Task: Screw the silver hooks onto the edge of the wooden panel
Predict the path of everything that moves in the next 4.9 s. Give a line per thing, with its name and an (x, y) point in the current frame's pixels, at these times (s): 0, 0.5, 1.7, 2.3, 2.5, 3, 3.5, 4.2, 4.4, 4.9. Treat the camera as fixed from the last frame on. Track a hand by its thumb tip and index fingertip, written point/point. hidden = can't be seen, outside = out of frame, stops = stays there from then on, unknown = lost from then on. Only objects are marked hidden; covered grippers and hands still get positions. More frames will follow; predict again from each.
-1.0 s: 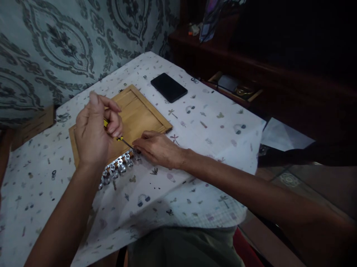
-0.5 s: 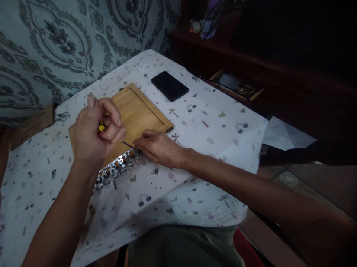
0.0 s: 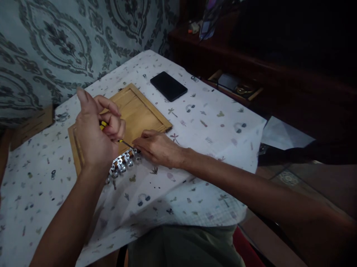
yellow and black screwdriver: (112, 132) (113, 137) (108, 134) (101, 142) (105, 142) (110, 142) (116, 143) (119, 142) (117, 138) (115, 138)
left hand: (79, 68)/(115, 119) (94, 87)/(117, 117) (80, 79)/(112, 127) (63, 84)/(103, 131) (73, 93)/(109, 133) (95, 98)/(113, 131) (107, 96)/(113, 107) (116, 98)/(122, 109) (107, 96)/(120, 112) (95, 88)/(118, 115)

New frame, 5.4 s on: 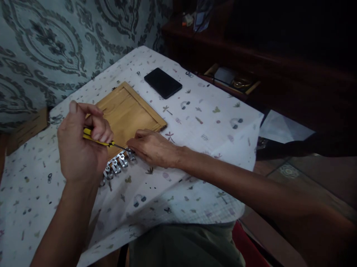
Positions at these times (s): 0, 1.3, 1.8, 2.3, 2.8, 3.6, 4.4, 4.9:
yellow and black screwdriver: (102, 141) (104, 141) (104, 141) (87, 142) (96, 143) (109, 145) (113, 152) (104, 152)
left hand: (72, 88)/(100, 116) (83, 93)/(104, 119) (85, 94)/(107, 122) (31, 104)/(74, 119) (66, 97)/(95, 126) (94, 113)/(106, 128) (101, 118)/(112, 127) unknown

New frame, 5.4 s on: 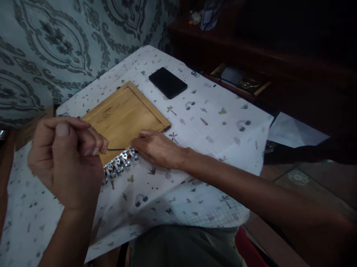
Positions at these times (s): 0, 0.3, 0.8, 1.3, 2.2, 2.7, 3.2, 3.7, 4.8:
yellow and black screwdriver: (99, 151) (105, 147) (109, 145) (106, 143) (108, 141) (88, 139) (98, 140) (99, 141) (100, 144)
left hand: (72, 122)/(84, 130) (89, 116)/(98, 128) (100, 111)/(112, 123) (101, 103)/(113, 118) (108, 109)/(121, 132) (73, 93)/(89, 120) (78, 95)/(90, 118) (76, 94)/(93, 119) (70, 97)/(97, 122)

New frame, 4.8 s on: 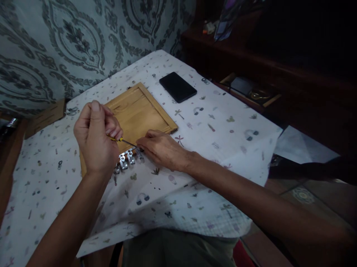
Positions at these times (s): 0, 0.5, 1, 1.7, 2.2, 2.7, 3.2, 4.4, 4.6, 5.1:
yellow and black screwdriver: (114, 138) (121, 131) (123, 142) (118, 140) (113, 141) (119, 142) (121, 140) (121, 138) (122, 138) (116, 134)
left hand: (96, 91)/(113, 117) (122, 88)/(125, 112) (112, 101)/(124, 124) (105, 98)/(115, 122) (88, 103)/(106, 123) (90, 100)/(114, 127) (115, 100)/(123, 124) (115, 101)/(122, 129) (118, 103)/(125, 127) (103, 92)/(121, 119)

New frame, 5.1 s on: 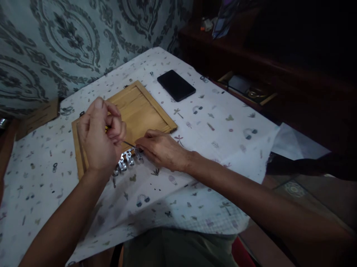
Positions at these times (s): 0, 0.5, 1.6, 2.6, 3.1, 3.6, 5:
yellow and black screwdriver: (115, 136) (122, 136) (90, 140) hidden hidden (18, 228) (61, 164)
left hand: (99, 90)/(120, 119) (124, 95)/(127, 122) (50, 90)/(82, 122) unknown
right hand: (140, 146)/(137, 148) (140, 146)/(138, 149) (140, 146)/(138, 149) (140, 145)/(134, 144) (148, 129)/(142, 122) (149, 128)/(144, 121) (147, 127)/(148, 122)

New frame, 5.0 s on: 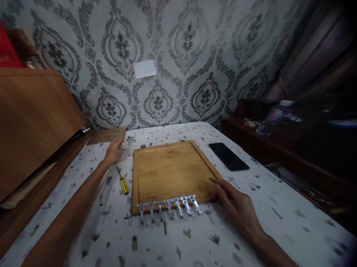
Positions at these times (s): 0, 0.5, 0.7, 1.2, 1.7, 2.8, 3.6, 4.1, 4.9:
small silver hook: hidden hidden hidden hidden hidden (223, 232) (207, 200) (204, 200) (203, 200)
right hand: (215, 185)/(208, 180) (215, 185)/(208, 180) (215, 185)/(208, 180) (215, 184)/(208, 180) (202, 237)/(195, 211) (232, 245)/(222, 231) (208, 204)/(208, 201) (207, 204)/(205, 201) (206, 206)/(204, 201)

